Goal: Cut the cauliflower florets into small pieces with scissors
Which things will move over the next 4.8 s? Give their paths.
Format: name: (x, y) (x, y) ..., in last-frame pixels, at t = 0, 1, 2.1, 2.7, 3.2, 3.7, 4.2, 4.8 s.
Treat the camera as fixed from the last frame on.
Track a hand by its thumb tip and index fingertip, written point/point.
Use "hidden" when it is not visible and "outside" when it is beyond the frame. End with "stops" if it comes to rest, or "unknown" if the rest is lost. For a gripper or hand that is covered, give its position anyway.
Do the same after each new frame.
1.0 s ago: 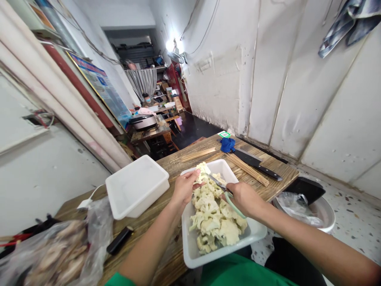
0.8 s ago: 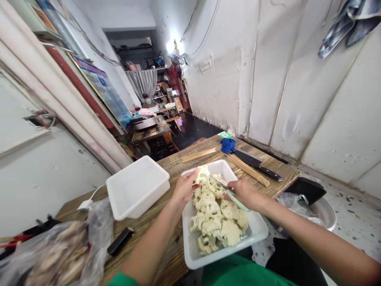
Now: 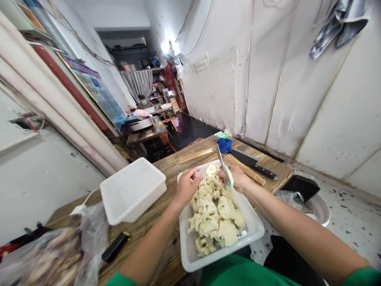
green-handled scissors: (225, 168) (239, 191) (243, 189) (231, 170) (239, 172) (284, 184) (322, 195) (288, 193)
cauliflower floret: (213, 171) (216, 173) (196, 175) (215, 179) (212, 180) (214, 179) hidden hidden
left hand: (204, 177)/(201, 170) (219, 173)/(217, 177) (204, 177)/(201, 177) (220, 181)/(217, 183) (214, 182)/(212, 184) (211, 182)/(215, 177) (223, 182)/(222, 184) (221, 185)/(224, 182)
right hand: (212, 172)/(219, 171) (232, 197)/(234, 195) (235, 196)/(240, 197) (225, 183)/(224, 175) (239, 179)/(234, 170) unknown

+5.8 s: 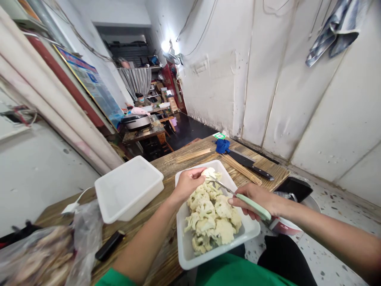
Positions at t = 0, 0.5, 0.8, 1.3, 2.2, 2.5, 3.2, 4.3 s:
green-handled scissors: (236, 195) (233, 191) (221, 169) (212, 173) (218, 158) (222, 161) (236, 169) (227, 185)
cauliflower floret: (209, 173) (199, 170) (209, 176) (207, 177) (195, 175) hidden hidden hidden
cauliflower floret: (223, 207) (223, 207) (223, 207) (223, 207) (223, 207) (223, 206) (215, 182) (202, 169)
left hand: (208, 177)/(209, 168) (198, 169)/(199, 168) (206, 171)/(207, 173) (213, 182)/(211, 178) (195, 179)/(197, 174) (218, 204)/(222, 195) (217, 180)/(214, 182) (201, 173)/(198, 163)
right hand: (227, 204)/(240, 209) (224, 200)/(237, 203) (220, 177)/(219, 171) (213, 179)/(210, 169) (219, 165)/(217, 159) (219, 168)/(219, 162) (231, 177)/(230, 177) (222, 192)/(229, 191)

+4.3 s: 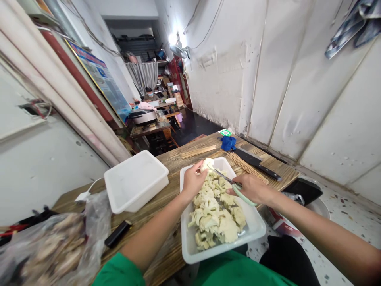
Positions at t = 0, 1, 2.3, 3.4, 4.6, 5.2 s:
green-handled scissors: (232, 184) (223, 163) (225, 163) (227, 187) (242, 187) (234, 187)
cauliflower floret: (207, 165) (214, 166) (201, 170) (207, 169) (209, 169) (211, 169)
left hand: (206, 169)/(203, 160) (212, 171)/(212, 164) (198, 169)/(201, 168) (208, 172)/(206, 170) (208, 165)/(209, 166) (213, 161)/(209, 167)
right hand: (227, 190)/(234, 190) (213, 170)/(219, 164) (213, 166)/(220, 168) (215, 190)/(225, 197) (235, 187)/(238, 198) (226, 191)/(238, 201)

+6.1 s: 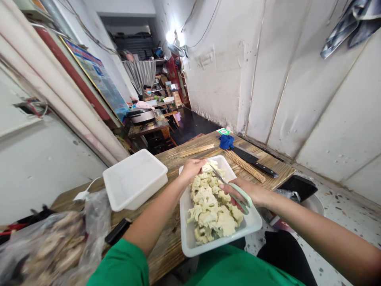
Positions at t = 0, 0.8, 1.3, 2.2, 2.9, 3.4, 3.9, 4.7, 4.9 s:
green-handled scissors: (227, 185) (234, 184) (231, 188) (226, 159) (232, 163) (243, 183) (237, 184) (234, 186) (232, 187)
cauliflower floret: (224, 196) (224, 196) (224, 196) (224, 196) (229, 195) (214, 164) (208, 166) (211, 170) (210, 172)
left hand: (208, 159)/(207, 165) (213, 160)/(209, 167) (212, 161)/(208, 168) (212, 173)/(209, 168) (222, 202)/(230, 198) (211, 167)/(209, 163) (206, 164)/(207, 164) (211, 167)/(208, 172) (209, 168)/(207, 172)
right hand: (217, 188)/(230, 197) (226, 191)/(242, 200) (221, 194)/(238, 199) (214, 167)/(221, 162) (223, 169)/(228, 168) (236, 189)/(239, 188) (230, 191)/(236, 193) (227, 191)/(239, 195) (226, 192)/(237, 195)

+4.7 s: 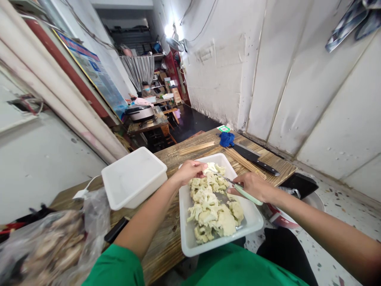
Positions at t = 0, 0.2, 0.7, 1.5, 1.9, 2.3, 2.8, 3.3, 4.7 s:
green-handled scissors: (235, 185) (233, 185) (222, 161) (225, 159) (237, 163) (251, 170) (241, 191) (235, 188) (232, 168)
cauliflower floret: (211, 168) (211, 170) (214, 166) (198, 169) hidden hidden hidden hidden hidden
cauliflower floret: (236, 209) (236, 209) (236, 209) (236, 209) (238, 209) (236, 198) (210, 168) (209, 167) (201, 167)
left hand: (211, 165)/(208, 170) (209, 166)/(207, 170) (217, 171)/(214, 166) (200, 171)/(203, 165) (234, 212)/(240, 206) (237, 205)/(237, 191) (208, 161)/(207, 165) (210, 164)/(206, 163) (201, 162)/(203, 165)
right hand: (227, 190)/(239, 194) (226, 190)/(238, 194) (210, 171)/(217, 166) (215, 165)/(222, 166) (228, 168)/(235, 172) (245, 174)/(249, 180) (235, 202)/(244, 200) (228, 196)/(238, 199) (220, 176)/(230, 178)

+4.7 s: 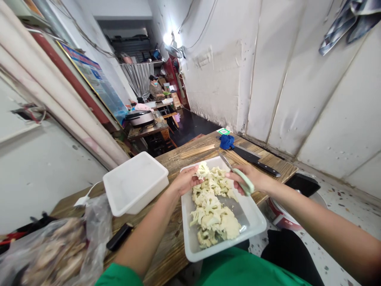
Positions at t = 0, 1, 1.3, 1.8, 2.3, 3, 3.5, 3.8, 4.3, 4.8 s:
green-handled scissors: (233, 171) (227, 166) (225, 164) (234, 182) (231, 179) (231, 184) (222, 171) (218, 168) (228, 166) (245, 177)
cauliflower floret: hidden hidden hidden hidden hidden hidden (204, 201) (204, 201) (204, 201) (211, 196)
left hand: (202, 165)/(204, 168) (210, 176)/(209, 163) (208, 164)/(209, 163) (204, 159)/(204, 160) (206, 160)/(207, 162) (208, 163)/(209, 168) (205, 167)/(207, 169) (211, 175)/(212, 167) (202, 178)/(202, 167) (215, 190)/(215, 191)

